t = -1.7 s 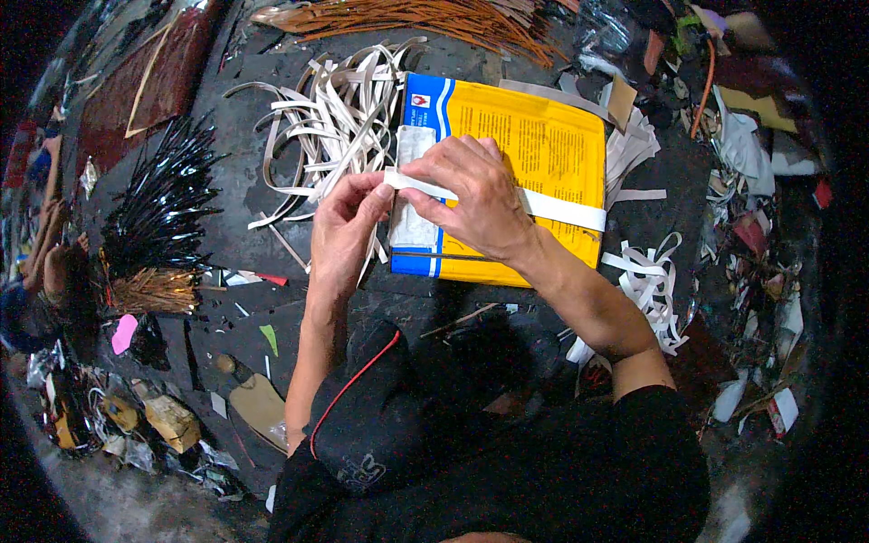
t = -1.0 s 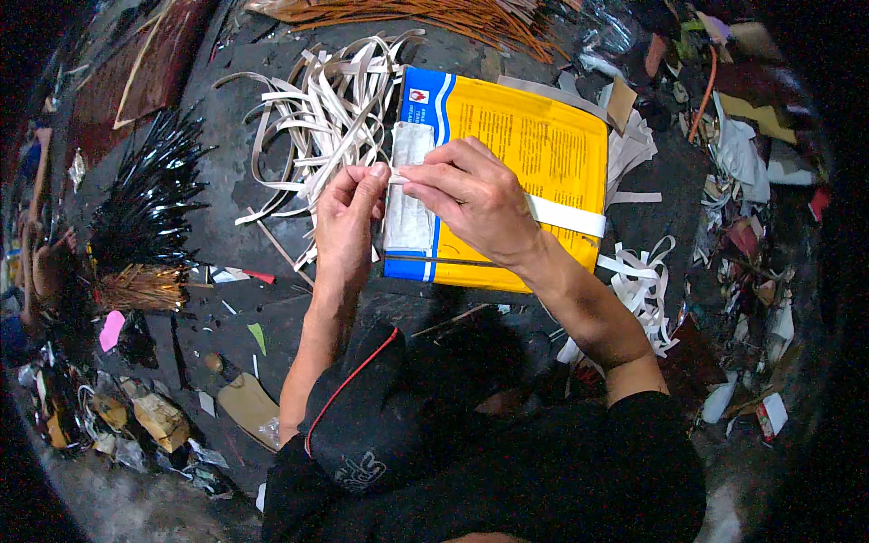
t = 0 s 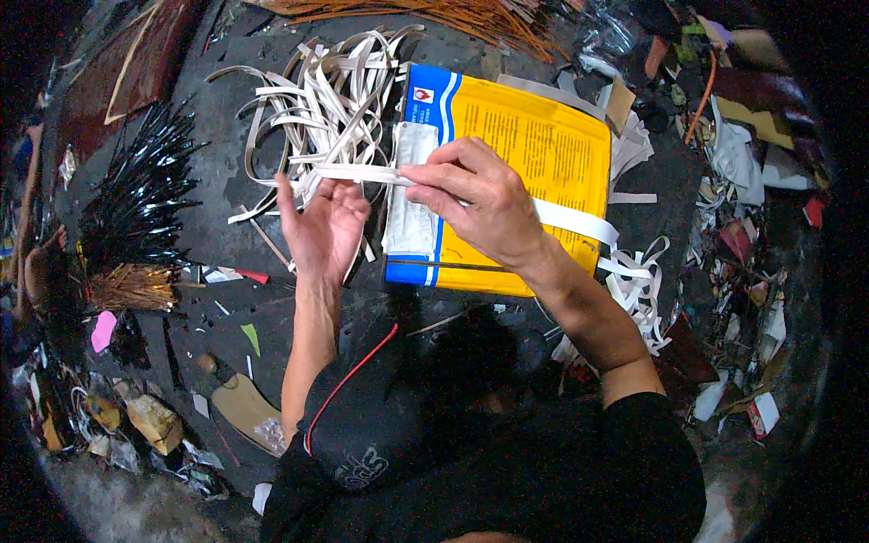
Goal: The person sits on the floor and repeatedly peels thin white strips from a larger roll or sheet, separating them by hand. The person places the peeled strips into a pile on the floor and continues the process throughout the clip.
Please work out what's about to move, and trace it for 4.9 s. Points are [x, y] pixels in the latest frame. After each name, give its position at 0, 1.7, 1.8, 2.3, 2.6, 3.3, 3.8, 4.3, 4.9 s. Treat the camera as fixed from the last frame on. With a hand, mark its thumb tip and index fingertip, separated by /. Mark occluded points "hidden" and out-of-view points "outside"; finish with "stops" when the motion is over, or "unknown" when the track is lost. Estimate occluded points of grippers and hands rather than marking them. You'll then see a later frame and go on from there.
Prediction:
white strip: [554, 214] [351, 178] [346, 180] [328, 177] [323, 175] [309, 176] [298, 179] [316, 175] [305, 177]
left hand: [297, 172]/[336, 169] [362, 173]/[372, 182] [376, 174]/[384, 185] [348, 170]/[356, 180] [343, 169]/[349, 178] [332, 170]/[338, 178] [320, 173]/[325, 183] [267, 173]/[291, 176] [383, 169]/[382, 172]
right hand: [417, 197]/[412, 175] [414, 199]/[414, 185] [413, 197]/[416, 184] [418, 191]/[418, 178] [418, 183]/[417, 175] [426, 192]/[431, 181] [418, 183]/[419, 176] [418, 194]/[414, 179] [409, 220]/[411, 172]

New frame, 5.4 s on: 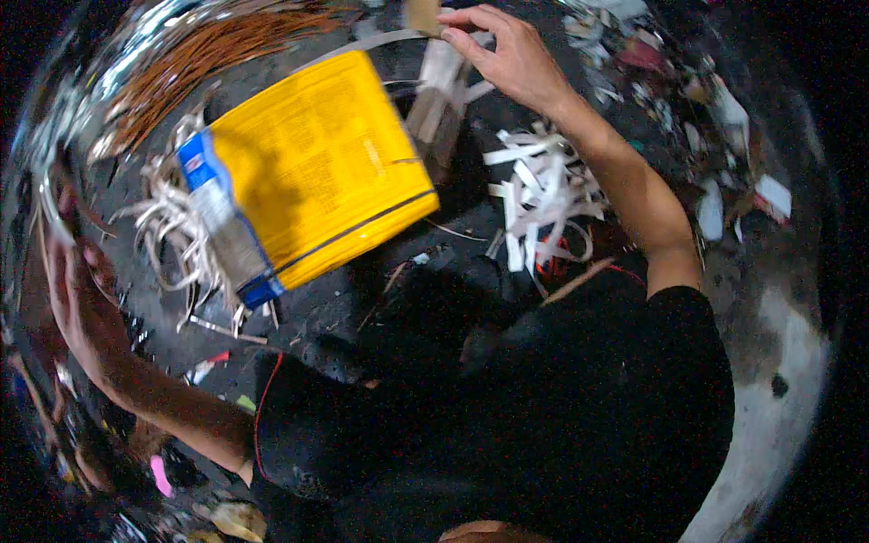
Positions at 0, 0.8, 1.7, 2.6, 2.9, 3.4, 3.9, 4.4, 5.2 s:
white strip: hidden [493, 159] [382, 142] [368, 149] [363, 150] [364, 150] [357, 153] [357, 156] [346, 166]
left hand: [79, 233]/[77, 200] [228, 220]/[230, 193] [224, 230]/[234, 233] [210, 231]/[218, 231] [210, 222]/[216, 229] [213, 233]/[221, 237] [209, 235]/[215, 236] stops
right hand: [455, 49]/[452, 30] [499, 167]/[499, 157] [499, 91]/[506, 63] [245, 215]/[222, 216] [243, 231]/[221, 221] [235, 232]/[226, 218] [243, 227]/[225, 219] stops

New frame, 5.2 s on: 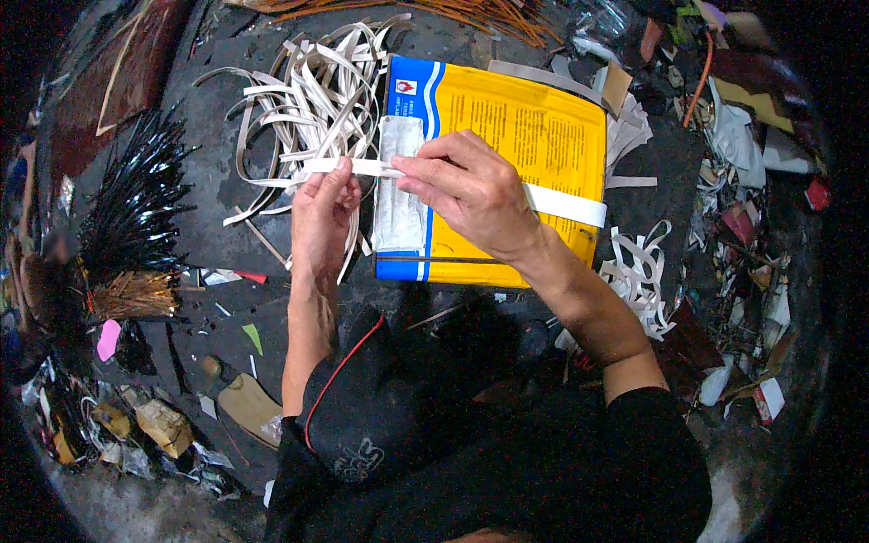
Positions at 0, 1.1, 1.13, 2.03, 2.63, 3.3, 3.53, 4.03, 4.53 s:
white strip: [546, 201] [395, 177] [384, 172] [333, 164] [316, 166] [294, 167] [278, 168] [282, 158] [291, 145]
left hand: [341, 165]/[347, 172] [347, 162]/[359, 169] [363, 165]/[373, 173] [366, 161]/[375, 172] [347, 164]/[352, 171] [319, 165]/[323, 169] [298, 164]/[303, 169] [389, 163]/[379, 163] [305, 145]/[294, 122]
right hand: [413, 192]/[404, 166] [406, 189]/[406, 175] [406, 188]/[406, 174] [407, 187]/[410, 172] [417, 189]/[420, 176] [411, 182]/[413, 173] [404, 182]/[400, 167] [420, 189]/[416, 172] [402, 229]/[406, 169]

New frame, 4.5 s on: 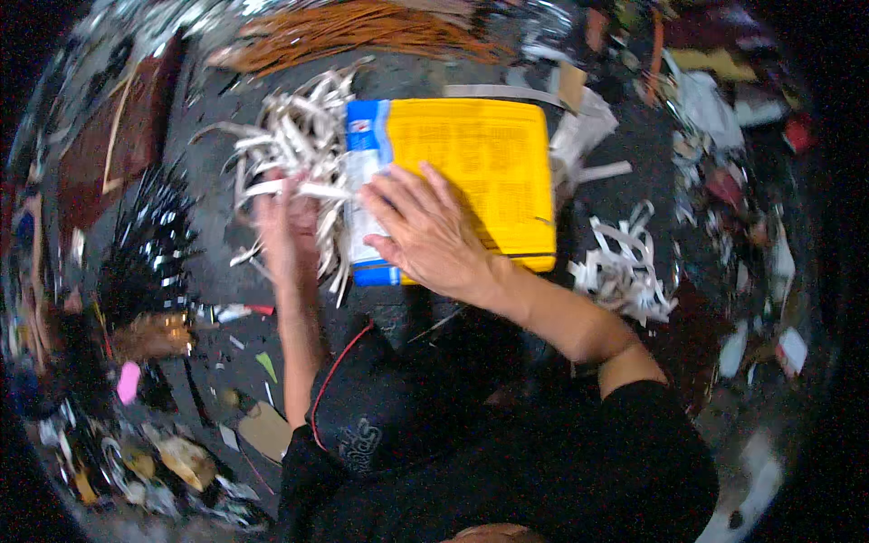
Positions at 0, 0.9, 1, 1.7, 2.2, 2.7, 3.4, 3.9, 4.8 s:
white strip: hidden hidden hidden hidden hidden hidden [613, 232] [608, 222] [509, 191]
right hand: [374, 242]/[369, 192] [619, 255]/[630, 216] [611, 250]/[621, 213] [618, 241]/[626, 213] [623, 244]/[632, 216] [620, 247]/[630, 216] [614, 246]/[617, 243] [607, 233]/[602, 235] [566, 171]/[568, 155]

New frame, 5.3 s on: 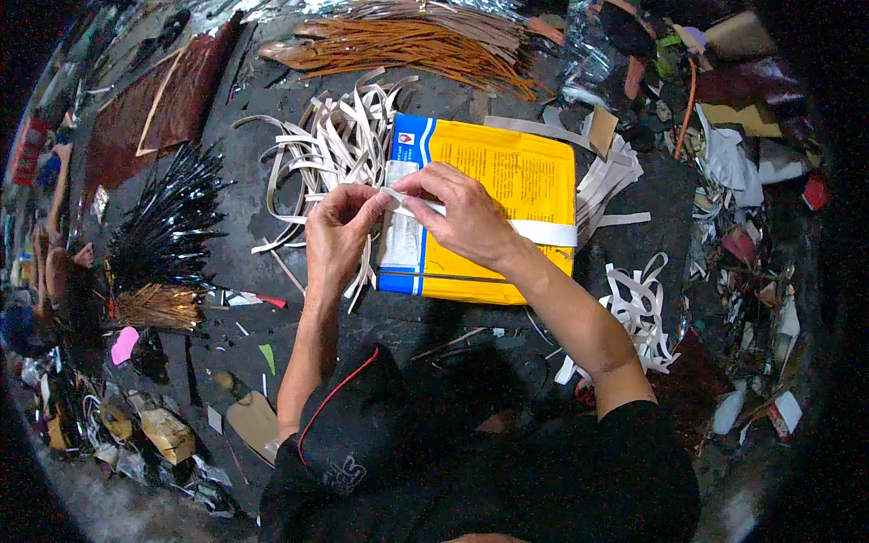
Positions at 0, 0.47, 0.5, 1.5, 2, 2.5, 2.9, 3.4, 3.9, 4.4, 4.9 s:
white strip: [546, 232] [543, 228] [543, 227] [534, 227] [521, 225] [514, 225] [518, 226] [380, 199] [353, 197] [349, 200] [343, 204]
left hand: [383, 196]/[379, 200] [382, 192]/[384, 197] [384, 191]/[385, 196] [372, 194]/[381, 200] [349, 197]/[354, 205] [361, 196]/[380, 200] [368, 196]/[368, 207] [319, 197]/[327, 203] [367, 196]/[369, 204] [339, 201]/[340, 207] [320, 204]/[319, 210]

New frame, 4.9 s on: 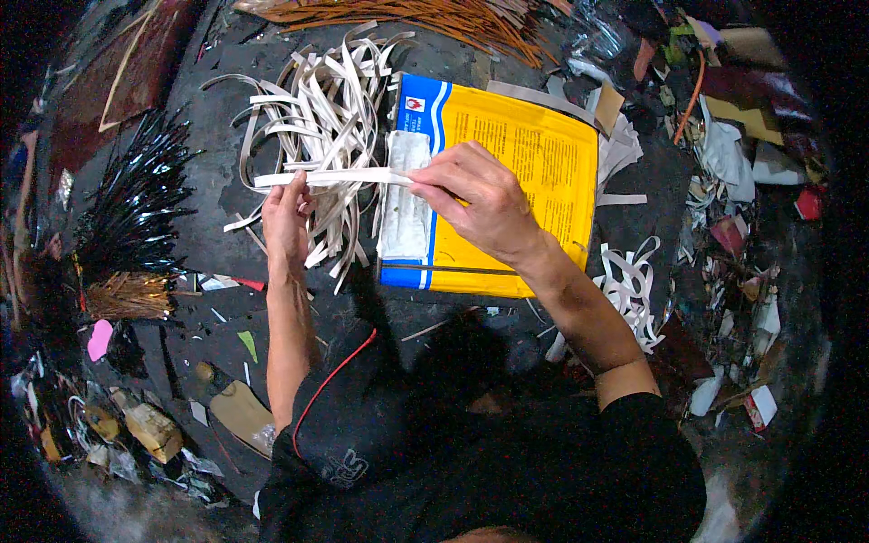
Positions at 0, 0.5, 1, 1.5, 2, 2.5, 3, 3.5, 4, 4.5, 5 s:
white strip: [329, 176] [298, 169] [301, 61] hidden hidden hidden hidden hidden hidden hidden hidden
white strip: hidden hidden hidden [611, 253] [624, 251] [604, 276] [559, 239] [465, 193] [562, 222] [555, 222] [554, 223]
left hand: [299, 175]/[299, 181] [246, 166]/[259, 165] [288, 148]/[281, 132] [316, 159]/[314, 141] [323, 175]/[323, 153] [551, 295]/[582, 192] [417, 220]/[409, 210] [387, 173]/[377, 170] [381, 175]/[376, 179] [369, 164]/[377, 173] [372, 171]/[378, 177]
right hand: [416, 190]/[419, 178] [427, 209]/[416, 179] [650, 201]/[654, 184] [604, 275]/[608, 275] [617, 265]/[618, 260] [621, 275]/[610, 275] [635, 270]/[633, 272] [481, 191]/[480, 167] [417, 180]/[406, 167] [402, 194]/[402, 177] [406, 193]/[408, 179]

